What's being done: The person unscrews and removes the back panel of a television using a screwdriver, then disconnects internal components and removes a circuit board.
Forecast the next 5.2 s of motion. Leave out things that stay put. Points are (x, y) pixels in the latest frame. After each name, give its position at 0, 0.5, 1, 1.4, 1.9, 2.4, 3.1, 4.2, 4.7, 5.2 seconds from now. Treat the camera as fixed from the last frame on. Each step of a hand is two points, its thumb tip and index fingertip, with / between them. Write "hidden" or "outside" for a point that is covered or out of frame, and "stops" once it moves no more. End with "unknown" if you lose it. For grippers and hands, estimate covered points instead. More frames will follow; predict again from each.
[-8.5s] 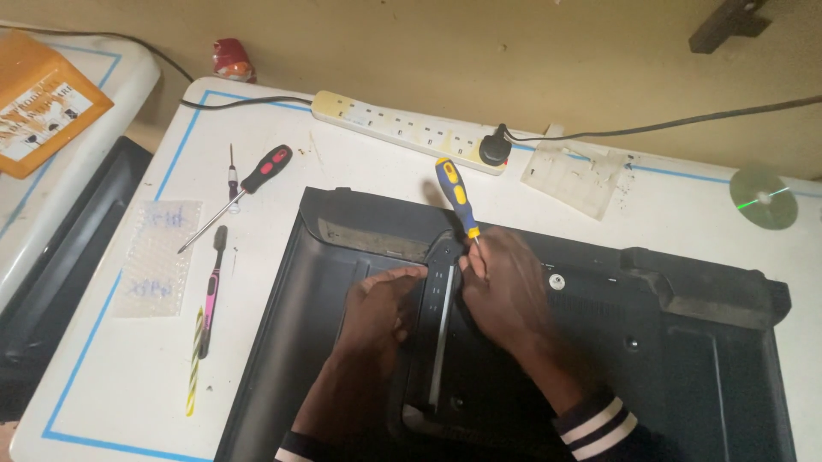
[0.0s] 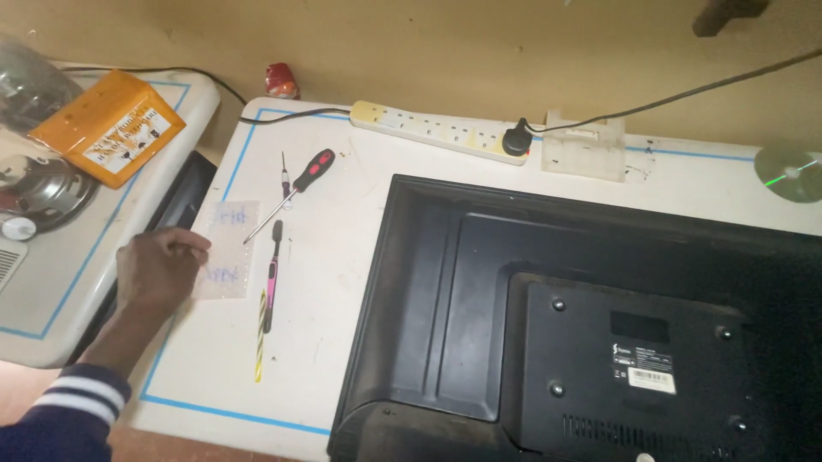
blue and yellow screwdriver: hidden hidden hidden outside (712, 417) (662, 395) (695, 446) (756, 412) (738, 403) outside
black flat-screen television: (604, 340) (604, 340) (601, 356) (590, 353) (585, 359) (598, 367) stops
black plastic back cover panel with label: (636, 366) (636, 366) (636, 366) (636, 366) (636, 366) (611, 394) (623, 402) (635, 391) (635, 383) (641, 384)
left hand: (183, 254)/(210, 253) (262, 235)/(267, 203) (357, 383)/(355, 329) outside/(446, 398) (441, 460)/(457, 406) (434, 412)/(407, 361) (450, 412)/(434, 383) (454, 417)/(427, 381) (443, 418)/(420, 391) (441, 416)/(433, 393)

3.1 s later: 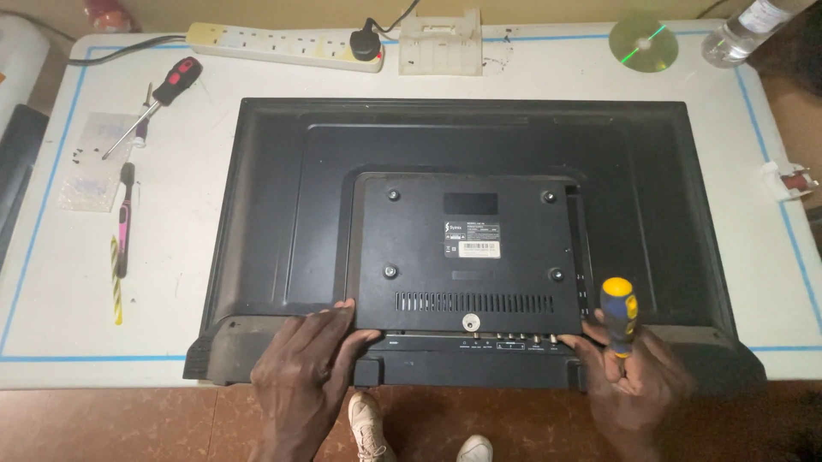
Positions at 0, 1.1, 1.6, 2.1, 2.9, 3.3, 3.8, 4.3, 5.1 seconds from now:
blue and yellow screwdriver: (619, 323) (673, 280) (658, 276) (599, 349) (449, 361) (444, 357) (642, 417) (547, 374) (514, 418)
black plastic back cover panel with label: (470, 254) (486, 245) (489, 241) (486, 238) (494, 247) (481, 249) (481, 259) (477, 261) (484, 256)
left hand: (373, 330)/(356, 305) (385, 337)/(354, 306) (372, 339)/(347, 317) (363, 335)/(354, 315) (362, 341)/(366, 319) (451, 380)/(452, 346) (495, 367)/(461, 364) (492, 365)/(472, 320) (490, 363)/(471, 323)
right hand: (570, 335)/(596, 322) (590, 335)/(633, 352) (584, 341)/(600, 328) (554, 362)/(571, 384) (461, 391)/(501, 367) (454, 397)/(492, 358) (570, 390)/(599, 363) (574, 363)/(586, 366) (543, 366)/(570, 384)

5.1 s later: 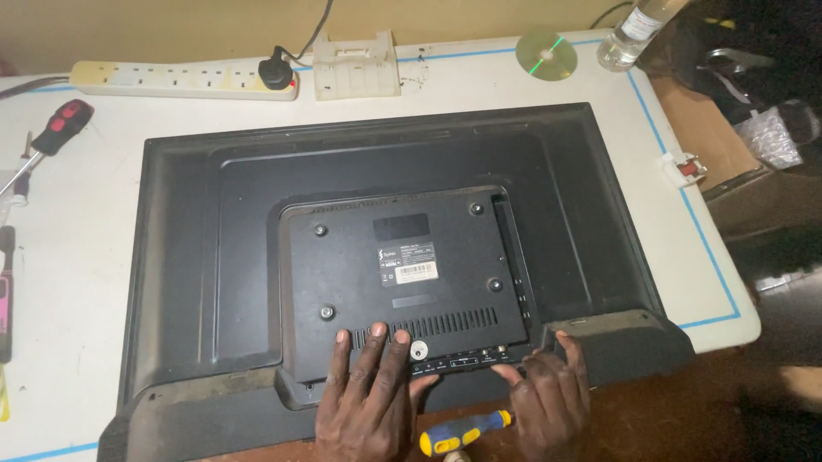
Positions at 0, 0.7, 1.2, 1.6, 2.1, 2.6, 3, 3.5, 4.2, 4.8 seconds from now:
blue and yellow screwdriver: (470, 430) (482, 431) (497, 418) (666, 397) (634, 322) (729, 374) (721, 400) (695, 413) (704, 283) (647, 244)
black plastic back cover panel with label: (406, 278) (396, 287) (413, 272) (370, 233) (172, 252) (67, 261) (60, 248) (62, 230) stops
left hand: (439, 379)/(413, 343) (441, 396)/(428, 354) (444, 365)/(436, 350) (378, 287)/(370, 273) unknown
right hand: (492, 372)/(518, 385) (501, 377)/(501, 389) (501, 369)/(523, 392) (574, 360)/(585, 329) (615, 359)/(604, 332) (699, 343)/(652, 342) (763, 412)/(719, 384) (716, 399)/(682, 388) (705, 272)/(778, 270) (635, 237)/(709, 223)

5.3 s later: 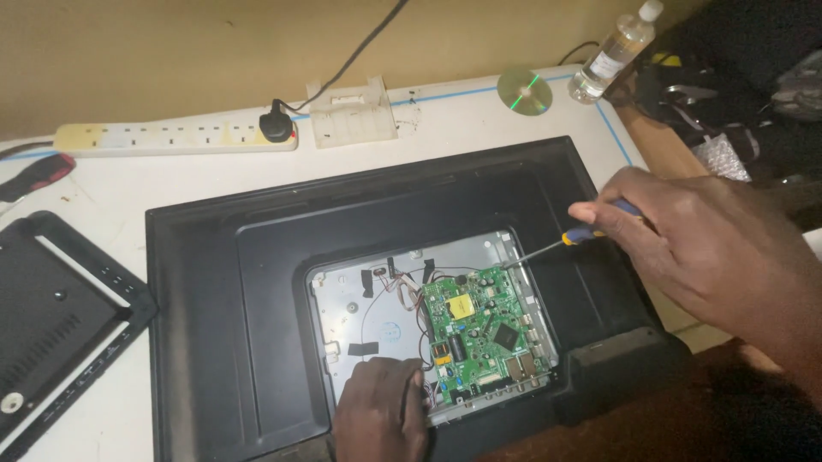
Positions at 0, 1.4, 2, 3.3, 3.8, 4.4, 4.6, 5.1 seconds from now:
blue and yellow screwdriver: (584, 232) (531, 241) (557, 248) (610, 217) (610, 394) (628, 358) (597, 289) (568, 305)
left hand: (411, 377)/(420, 376) (536, 402)/(490, 347) (508, 391)/(479, 350) (467, 275)/(470, 272) (356, 386)/(360, 379) (433, 396)/(425, 403) (454, 378)/(421, 360) (440, 375)/(413, 357)
right hand: (584, 230)/(610, 217) (496, 278)/(492, 261) (502, 274)/(514, 256) (520, 256)/(514, 242) (531, 409)/(501, 395) (539, 379)/(537, 377) (584, 338)/(580, 363) (570, 339)/(564, 365)

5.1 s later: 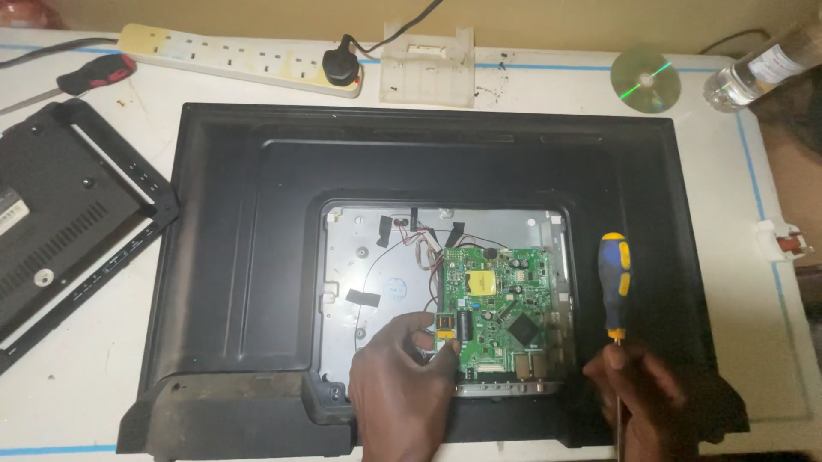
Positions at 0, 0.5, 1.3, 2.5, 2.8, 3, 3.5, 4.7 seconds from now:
blue and yellow screwdriver: (615, 308) (609, 306) (599, 305) (580, 331) (564, 337) (563, 333) (645, 340) (680, 261)
black flat-screen television: (430, 273) (430, 273) (430, 273) (441, 267) (440, 265) (442, 263) (484, 282) (484, 282)
left hand: (453, 340)/(430, 314) (426, 288)/(426, 291) (432, 273)/(426, 284) (355, 391)/(400, 373) (385, 377)/(393, 373) (391, 376)/(386, 372) (391, 354)/(390, 355) (478, 368)/(476, 366)
right hand: (607, 344)/(590, 369) (604, 349)/(588, 370) (599, 353)/(576, 371) (587, 374)/(576, 357) (579, 381)/(558, 369) (577, 378)/(555, 369) (620, 376)/(611, 361) (646, 267)/(643, 249)

